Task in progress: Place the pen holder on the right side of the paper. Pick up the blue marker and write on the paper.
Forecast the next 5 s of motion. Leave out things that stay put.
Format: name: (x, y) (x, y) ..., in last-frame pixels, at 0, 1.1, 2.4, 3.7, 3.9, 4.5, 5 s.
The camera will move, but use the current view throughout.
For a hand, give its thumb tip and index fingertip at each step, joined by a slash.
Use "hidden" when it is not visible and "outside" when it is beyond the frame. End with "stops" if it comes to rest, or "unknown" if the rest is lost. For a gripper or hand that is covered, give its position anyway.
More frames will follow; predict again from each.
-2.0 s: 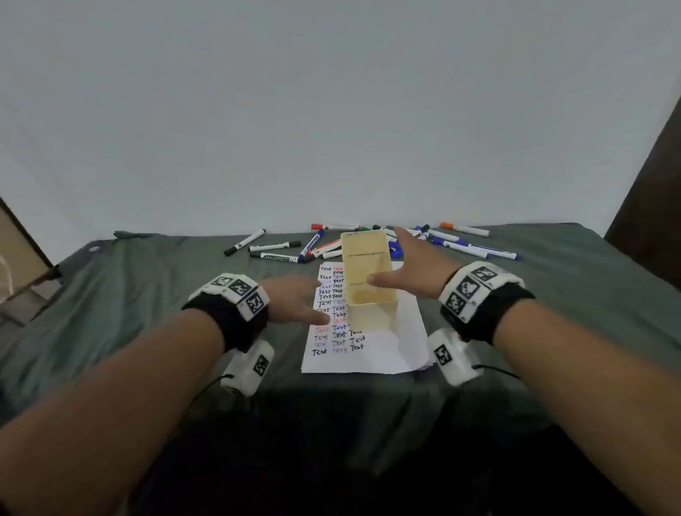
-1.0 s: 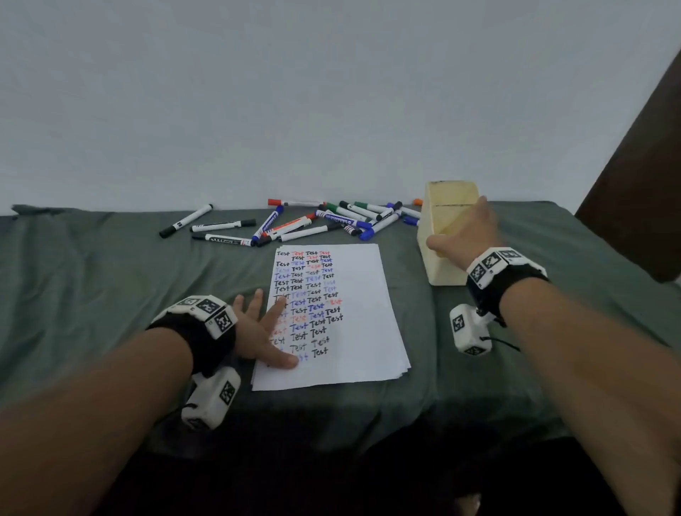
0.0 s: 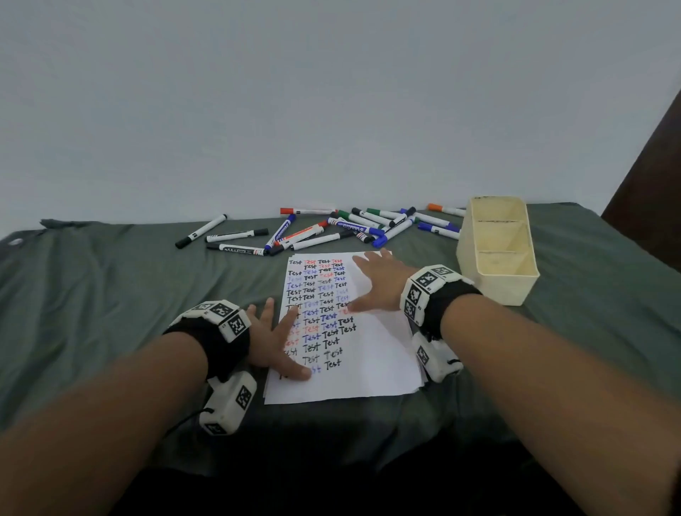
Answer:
blue marker with white barrel: (280, 232) (280, 232) (294, 219) (344, 265) (338, 270) (343, 265) (343, 261)
left hand: (313, 376)/(292, 309) (275, 243)/(263, 246) (277, 225)/(279, 208) (325, 267)/(317, 269) (319, 273)/(317, 267) (238, 281)/(243, 278) (279, 278)/(273, 254)
right hand: (347, 305)/(357, 253) (337, 323)/(345, 278) (344, 273)/(348, 236) (347, 267)/(348, 262) (342, 276)/(346, 265) (347, 272)/(349, 263) (349, 267)/(348, 257)

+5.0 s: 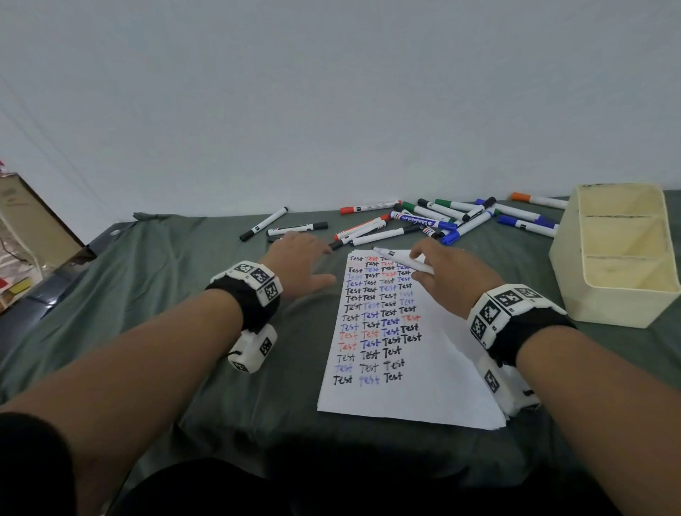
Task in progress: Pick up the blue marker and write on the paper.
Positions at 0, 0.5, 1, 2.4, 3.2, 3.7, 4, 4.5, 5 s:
blue marker with white barrel: (408, 262) (422, 246) (458, 290) (452, 307) (453, 309) (457, 308) (459, 306) (464, 305) (472, 296)
left hand: (336, 277)/(332, 251) (382, 361)/(371, 290) (385, 361)/(372, 291) (385, 362)/(372, 292) (386, 363)/(372, 292) (386, 363)/(372, 292) (385, 362)/(372, 292) (384, 362)/(372, 292) (381, 354)/(372, 292)
right hand: (413, 269)/(413, 257) (408, 284)/(403, 234) (430, 296)/(438, 287) (417, 326)/(435, 321) (421, 324)/(437, 322) (423, 323)/(442, 321) (426, 325)/(445, 320) (430, 323)/(451, 317) (437, 291)/(456, 294)

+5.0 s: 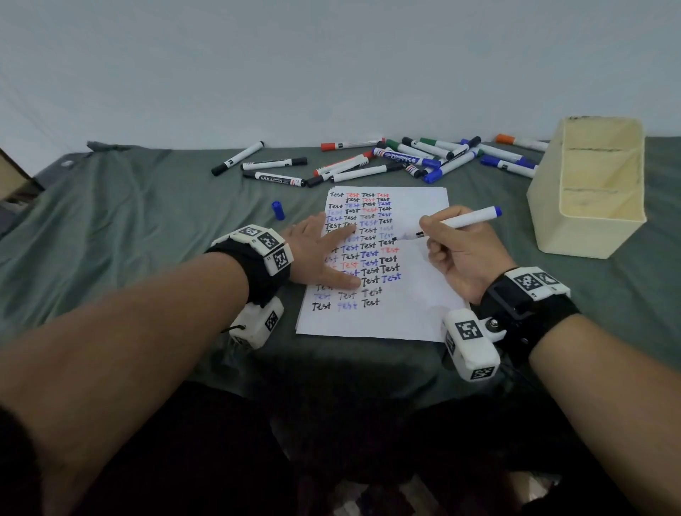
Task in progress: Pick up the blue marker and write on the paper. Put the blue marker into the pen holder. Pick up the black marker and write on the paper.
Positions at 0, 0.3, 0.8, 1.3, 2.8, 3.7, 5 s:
blue marker with white barrel: (452, 223) (440, 216) (441, 218) (433, 218) (644, 42) (574, 128) (574, 128)
blue marker cap: (278, 211) (292, 209) (316, 206) (388, 207) (599, 95) hidden hidden
blue marker with white barrel: (406, 159) (406, 159) (406, 159) (406, 159) (406, 159) (406, 159) (424, 160)
left hand: (360, 282)/(352, 227) (307, 215)/(308, 200) (310, 199)/(310, 204) (377, 201)/(380, 206) (377, 259)/(357, 211) (372, 252)/(356, 212) (429, 163)/(429, 155)
right hand: (418, 221)/(437, 223) (439, 205)/(420, 208) (429, 213)/(424, 207) (428, 214)/(422, 207) (665, 27)/outside (434, 213)/(455, 174) (431, 227)/(463, 204)

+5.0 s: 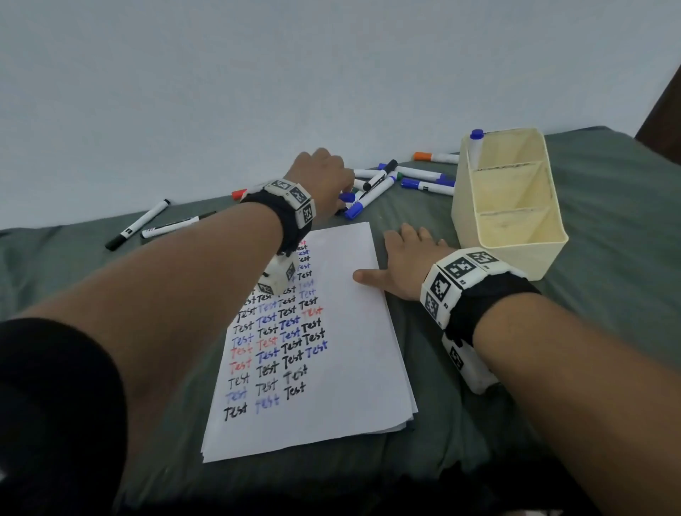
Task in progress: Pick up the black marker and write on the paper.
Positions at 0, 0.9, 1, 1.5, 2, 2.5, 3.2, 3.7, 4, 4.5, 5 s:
blue marker with white barrel: (340, 196) (353, 240) (354, 243) (347, 251) (344, 247) (351, 237) (342, 298) (338, 317) (337, 323) (342, 318) (344, 319)
blue marker cap: hidden hidden hidden (203, 268) (195, 280) stops
left hand: (345, 199)/(345, 189) (330, 237)/(318, 245) (330, 241)/(321, 248) (205, 275)/(205, 268) (215, 281)/(207, 255) (280, 368)/(268, 287) stops
right hand: (356, 273)/(389, 237) (356, 249)/(366, 247) (355, 252)/(360, 246) (352, 260)/(363, 256) (355, 253)/(372, 259) (352, 245)/(330, 223) (322, 297)/(329, 291) (320, 320)/(333, 314) (319, 328)/(334, 319) (323, 321)/(338, 314) (325, 325)/(340, 317)

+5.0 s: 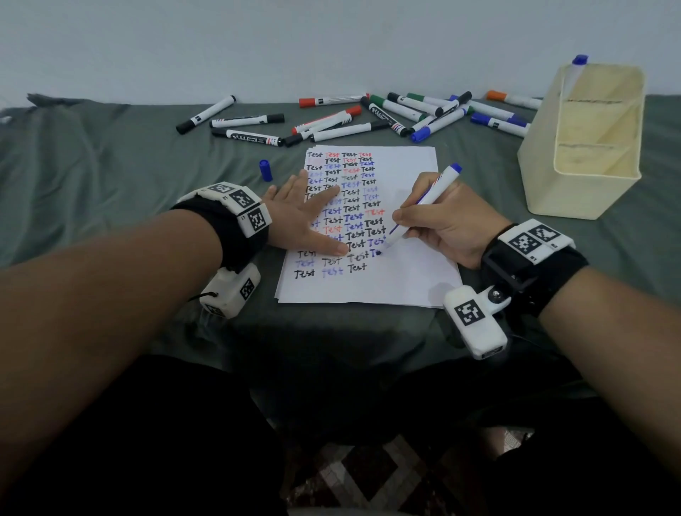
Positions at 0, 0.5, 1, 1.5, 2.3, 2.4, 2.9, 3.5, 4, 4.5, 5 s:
blue marker with white barrel: (422, 205) (427, 201) (431, 203) (439, 192) (474, 161) (472, 162) (459, 167) (453, 169) (445, 164) (436, 154) (433, 158)
blue marker cap: (265, 170) (265, 170) (265, 170) (265, 170) (265, 170) (265, 170) (265, 170) (265, 170) (266, 173) (363, 154) (376, 153)
white paper with handwritten words: (370, 222) (370, 222) (370, 222) (370, 222) (370, 221) (369, 221) (370, 216) (372, 202) stops
left hand: (349, 250)/(336, 188) (349, 250)/(336, 188) (349, 250)/(336, 189) (349, 251)/(341, 188) (348, 298)/(368, 246) (348, 298)/(370, 247) (345, 288)/(369, 248) (349, 272)/(364, 236) (265, 176)/(271, 164) (356, 157)/(360, 151) (369, 153)/(376, 148)
right hand: (393, 219)/(411, 210) (397, 217)/(417, 208) (402, 219)/(420, 208) (409, 197)/(429, 193) (449, 153)/(462, 154) (446, 155)/(459, 156) (432, 162)/(442, 162) (433, 161)/(439, 160) (433, 160)/(433, 158) (433, 157)/(427, 147) (433, 159)/(425, 148)

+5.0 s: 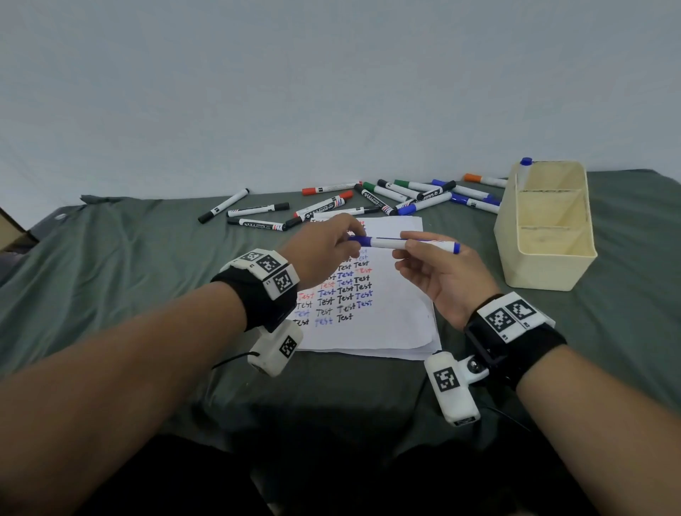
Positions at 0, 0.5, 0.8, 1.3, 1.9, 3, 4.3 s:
blue marker with white barrel: (410, 245) (404, 237) (479, 160) (551, 129) hidden (536, 174) (536, 174)
blue marker cap: (362, 241) (360, 243) (445, 187) (535, 174) hidden hidden hidden
black marker with white barrel: (347, 213) (347, 213) (347, 213) (347, 213) (347, 213) (347, 213) (385, 230)
left hand: (355, 242)/(361, 237) (362, 251)/(357, 230) (343, 288)/(325, 245) (341, 288)/(329, 251) (347, 289)/(334, 250) (333, 217)/(330, 209) (376, 234)/(379, 226)
right hand: (409, 247)/(402, 238) (400, 234)/(395, 232) (472, 156)/(502, 127) (553, 116)/(557, 75) (474, 159)/(483, 130) (376, 272)/(387, 236) (382, 232)/(375, 225)

